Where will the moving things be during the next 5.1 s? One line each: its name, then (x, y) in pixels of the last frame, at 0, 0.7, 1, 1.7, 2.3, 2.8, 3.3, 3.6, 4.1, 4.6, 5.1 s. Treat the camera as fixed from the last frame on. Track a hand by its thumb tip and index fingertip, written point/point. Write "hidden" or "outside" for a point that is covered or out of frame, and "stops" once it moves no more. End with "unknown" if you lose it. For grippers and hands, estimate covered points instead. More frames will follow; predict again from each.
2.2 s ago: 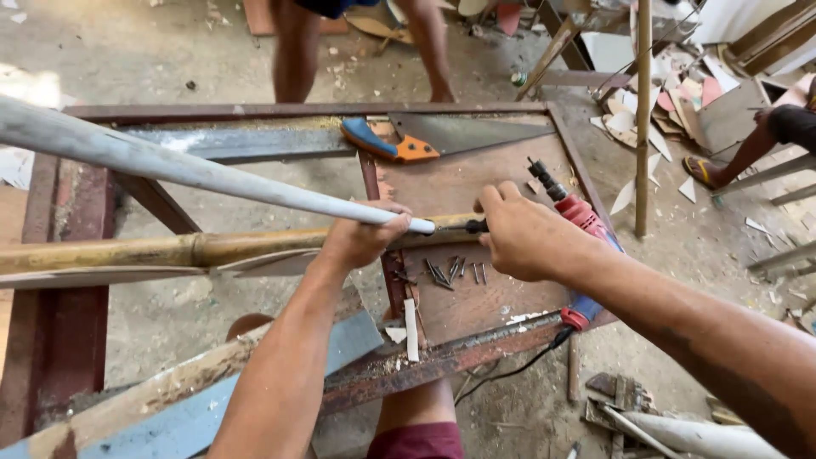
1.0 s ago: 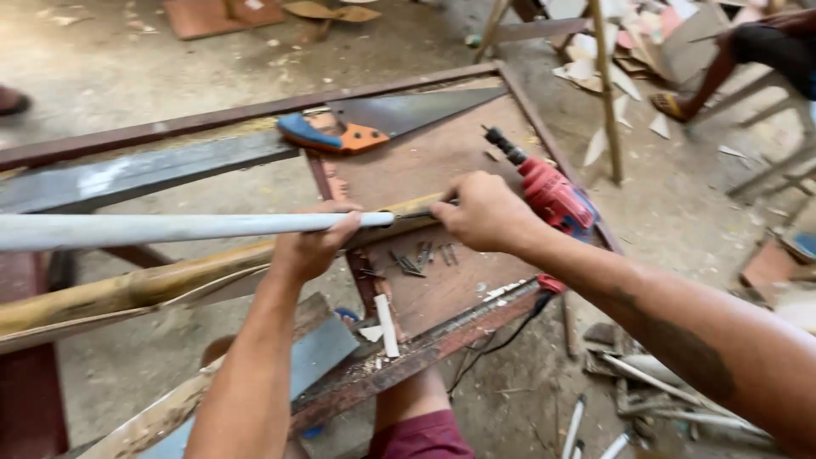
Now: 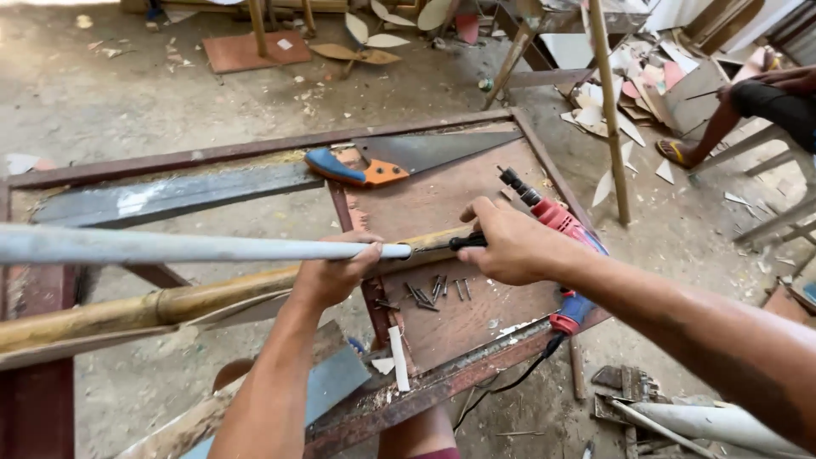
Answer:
black-handled screwdriver: (462, 242) (456, 240) (446, 240) (394, 303) (433, 329) (481, 260) (470, 256) (475, 256) (458, 242) (459, 238) (450, 235)
long white plastic pipe: (204, 249) (169, 250) (13, 214) (27, 318) (189, 255) (194, 261) (204, 256) (202, 257) (191, 249) (188, 235) (176, 243)
left hand: (380, 249)/(384, 245) (384, 254)/(387, 248) (389, 250)/(390, 248) (342, 225)/(339, 233) (386, 245)/(392, 247) stops
right hand: (462, 257)/(468, 219) (456, 254)/(456, 220) (436, 230)/(430, 223) (440, 207)/(441, 210) (433, 349)/(437, 316) (495, 275)/(493, 259) (484, 261)/(480, 254) (488, 260)/(483, 255) (477, 246)/(464, 238) (461, 230)/(477, 227) (449, 217)/(468, 227)

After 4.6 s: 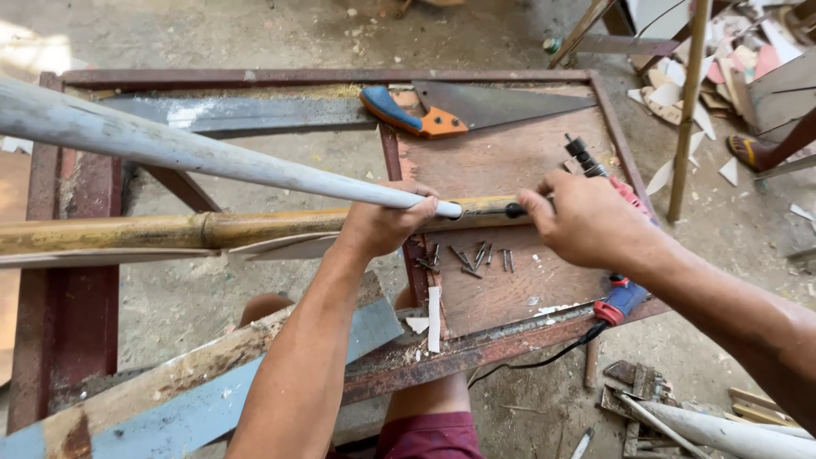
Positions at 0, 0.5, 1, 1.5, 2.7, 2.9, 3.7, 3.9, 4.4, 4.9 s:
long white plastic pipe: (229, 162) (217, 169) (217, 151) (217, 149) (225, 140) (219, 124) (217, 139) (218, 132) (231, 147) (224, 155)
right hand: (519, 202)/(535, 201) (510, 185)/(527, 199) (521, 219)/(527, 208) (523, 220)/(530, 199) (510, 189)/(517, 198) (517, 195)/(517, 167) (516, 212)/(504, 191) (506, 207)/(507, 195) (511, 195)/(501, 196) (524, 161)/(518, 176)

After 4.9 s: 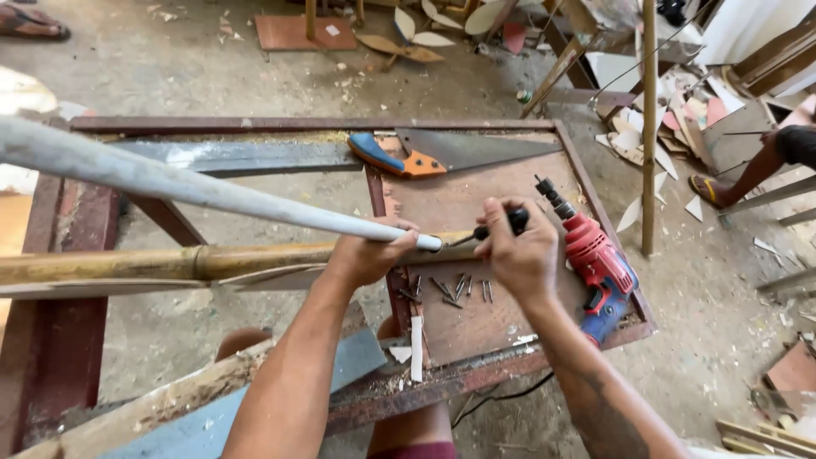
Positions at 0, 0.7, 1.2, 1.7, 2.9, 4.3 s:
black-handled screwdriver: (483, 232) (484, 249) (478, 242) stops
long white plastic pipe: (219, 195) (212, 182) (219, 170) (213, 171) stops
right hand: (490, 200)/(486, 213) (487, 255)/(493, 238) (486, 252)/(483, 234) (478, 234)/(496, 233) (481, 221)/(492, 204) (504, 236)/(488, 222)

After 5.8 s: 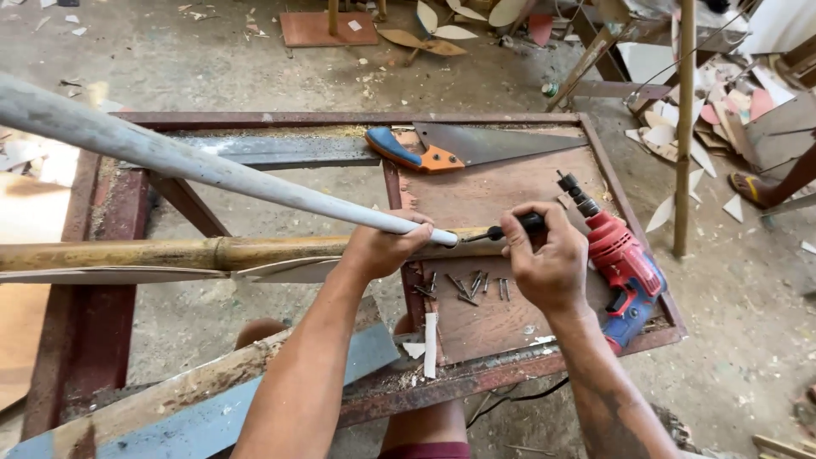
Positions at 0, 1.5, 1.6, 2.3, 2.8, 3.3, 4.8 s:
black-handled screwdriver: (496, 233) (491, 243) (489, 236) (492, 234) (487, 241) (473, 239) (500, 232)
long white plastic pipe: (229, 176) (212, 157) (212, 163) (212, 160) (211, 152) (204, 143) (227, 147)
right hand: (502, 217)/(514, 214) (508, 261)/(500, 239) (496, 245)/(504, 231) (492, 222)/(505, 228) (484, 244)/(491, 238) (496, 246)/(493, 233) (512, 216)/(521, 239)

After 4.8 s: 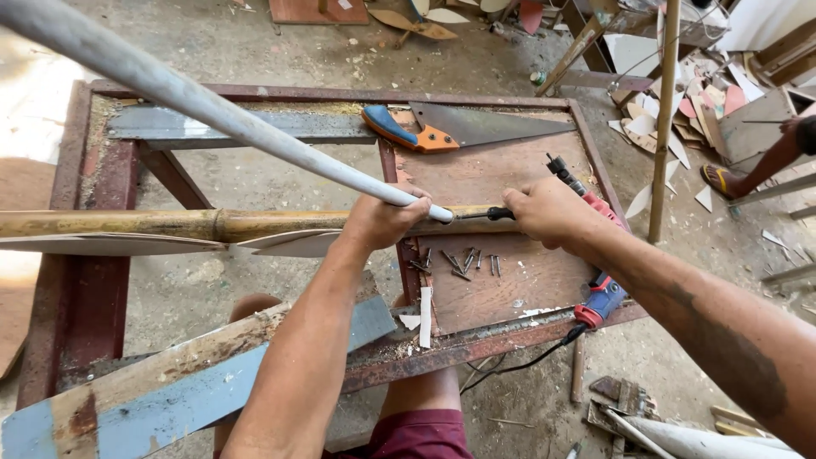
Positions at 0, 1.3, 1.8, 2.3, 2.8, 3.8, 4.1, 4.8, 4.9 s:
black-handled screwdriver: (496, 213) (479, 214) (482, 218) (489, 211) (482, 206) (478, 208) (483, 205) (484, 212) (485, 219)
long white plastic pipe: (227, 119) (227, 120) (232, 121) (240, 120) (240, 138) (254, 161) (248, 168) (237, 157) (225, 144)
right hand: (508, 198)/(516, 221) (493, 224)/(501, 215) (504, 227)/(501, 213) (487, 201)/(490, 182) (497, 196)/(486, 183) (545, 182)/(497, 203) (501, 199)/(476, 189) (533, 212)/(501, 200) (514, 225)/(492, 217)

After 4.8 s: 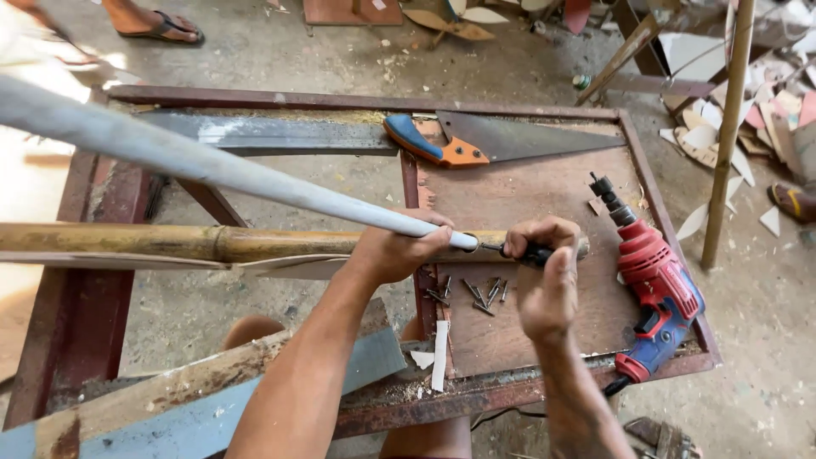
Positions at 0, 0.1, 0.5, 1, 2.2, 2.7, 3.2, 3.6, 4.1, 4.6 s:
long white plastic pipe: (237, 175) (225, 160) (228, 147) (253, 134) (249, 137) (236, 152) (238, 152) (243, 154) (250, 152) (241, 134)
right hand: (573, 256)/(534, 236) (549, 270)/(522, 256) (514, 275)/(525, 255) (567, 282)/(537, 257) (528, 285)/(539, 267) (532, 255)/(532, 236) (538, 244)/(559, 268) (514, 270)/(532, 268) (546, 260)/(551, 257) (516, 235)/(542, 228)

